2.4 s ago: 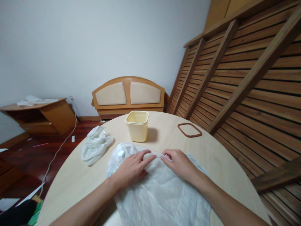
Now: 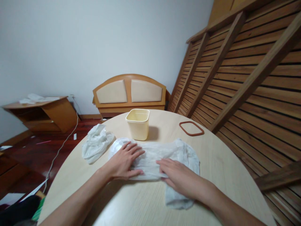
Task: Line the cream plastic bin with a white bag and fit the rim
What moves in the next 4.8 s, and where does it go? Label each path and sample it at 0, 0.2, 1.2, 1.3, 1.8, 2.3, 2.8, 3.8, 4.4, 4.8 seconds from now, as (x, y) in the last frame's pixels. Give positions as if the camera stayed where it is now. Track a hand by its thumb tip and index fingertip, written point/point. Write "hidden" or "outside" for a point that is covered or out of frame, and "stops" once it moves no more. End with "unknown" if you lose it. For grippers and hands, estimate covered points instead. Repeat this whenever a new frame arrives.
white plastic bag: (154, 162) (153, 155) (153, 162) (153, 162) (151, 161) (157, 160) (153, 158) (151, 158) (149, 158) (129, 160)
left hand: (143, 174)/(146, 153) (141, 171)/(146, 150) (146, 166)/(147, 155) (148, 169)/(150, 149) (142, 165)/(143, 158) (156, 172)/(154, 149) (153, 166)/(152, 152) (149, 173)/(151, 158) (147, 168)/(149, 152) (154, 171)/(158, 149)
right hand: (166, 181)/(159, 176) (178, 161)/(165, 155) (164, 168)/(155, 157) (167, 166)/(154, 159) (177, 156)/(166, 155) (175, 172)/(166, 148) (173, 160)/(160, 149) (161, 179)/(155, 146) (168, 160)/(158, 155) (166, 167)/(156, 161)

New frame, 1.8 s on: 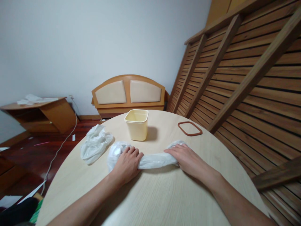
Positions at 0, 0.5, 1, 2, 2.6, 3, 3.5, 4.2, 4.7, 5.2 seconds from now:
white plastic bag: (150, 161) (155, 159) (151, 158) (149, 158) (148, 158) (128, 160) (125, 158) (122, 154) (119, 154) (127, 149)
left hand: (141, 165)/(142, 158) (154, 172)/(153, 149) (151, 166)/(151, 152) (148, 173)/(149, 158) (145, 168)/(148, 152) (152, 170)/(157, 149) (155, 173)/(148, 170) (141, 147)/(146, 156) (141, 152)/(145, 143) (145, 161)/(148, 160)
right hand: (175, 155)/(164, 155) (173, 171)/(164, 148) (171, 159)/(159, 149) (160, 179)/(154, 146) (166, 159)/(157, 155) (165, 166)/(155, 161) (170, 165)/(160, 164) (160, 155)/(150, 151) (151, 155)/(143, 149) (151, 162)/(148, 163)

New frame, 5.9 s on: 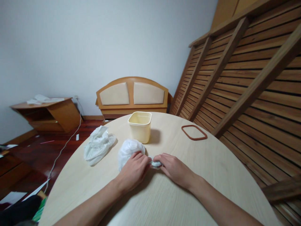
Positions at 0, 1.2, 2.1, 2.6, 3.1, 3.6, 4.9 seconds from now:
left hand: (150, 164)/(151, 165) (151, 166)/(151, 164) (147, 162)/(151, 159) (147, 161)/(148, 158) (149, 158)/(151, 163) (149, 158)/(147, 162) (151, 160)/(152, 161)
right hand: (158, 164)/(153, 164) (155, 161)/(151, 160) (156, 158)/(154, 154) (156, 165)/(151, 157) (159, 163)/(154, 160) (156, 164)/(152, 161) (156, 158)/(153, 157)

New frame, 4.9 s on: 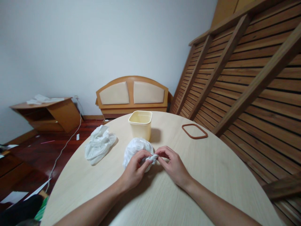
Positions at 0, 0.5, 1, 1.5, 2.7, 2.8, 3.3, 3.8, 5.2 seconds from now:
white plastic bag: (137, 149) (136, 150) (137, 149) (143, 157) (151, 157) (151, 158) (162, 151) (204, 152) (207, 145)
left hand: (153, 159)/(154, 159) (151, 158)/(149, 159) (149, 164)/(151, 153) (147, 167)/(149, 152) (148, 159)/(146, 144) (150, 161)/(148, 144) (146, 158)/(147, 149) (147, 162)/(148, 156) (107, 138)/(102, 132)
right hand: (157, 157)/(155, 156) (153, 162)/(149, 154) (155, 157)/(152, 152) (150, 174)/(147, 147) (153, 172)/(151, 147) (150, 177)/(149, 146) (161, 159)/(161, 143) (194, 145)/(201, 139) (168, 151)/(167, 142)

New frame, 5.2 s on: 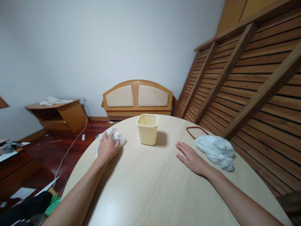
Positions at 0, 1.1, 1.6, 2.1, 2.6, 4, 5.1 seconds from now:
white plastic bag: (112, 141) (162, 176) (169, 167) (163, 158) (169, 157) (167, 156) (169, 161)
left hand: (118, 139)/(113, 134) (156, 161)/(158, 151) (149, 150)/(150, 149) (137, 144)/(140, 138) (150, 158)/(154, 151) (149, 156)/(150, 151) (144, 149)/(142, 147)
right hand: (177, 154)/(175, 145) (166, 163)/(167, 158) (177, 147)/(177, 147) (182, 145)/(182, 142) (184, 142)/(184, 141) (177, 151)/(177, 143) (191, 138)/(189, 137)

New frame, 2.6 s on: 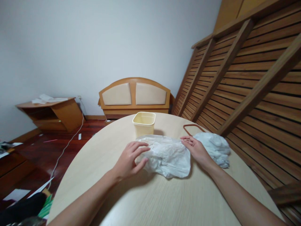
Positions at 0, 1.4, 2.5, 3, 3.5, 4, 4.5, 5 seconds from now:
white plastic bag: (165, 156) (162, 155) (164, 160) (163, 169) (167, 168) (164, 172) (162, 184) (165, 180)
left hand: (145, 157)/(150, 150) (144, 155)/(145, 150) (139, 148)/(138, 146) (155, 163)/(153, 154) (140, 159)/(143, 156) (154, 160)/(152, 145) (153, 162)/(152, 164) (138, 148)/(138, 147)
right hand: (180, 140)/(180, 139) (173, 149)/(174, 141) (187, 136)/(186, 135) (172, 154)/(172, 148) (185, 140)/(181, 139) (178, 144)/(172, 141) (164, 162)/(172, 150) (179, 152)/(180, 149)

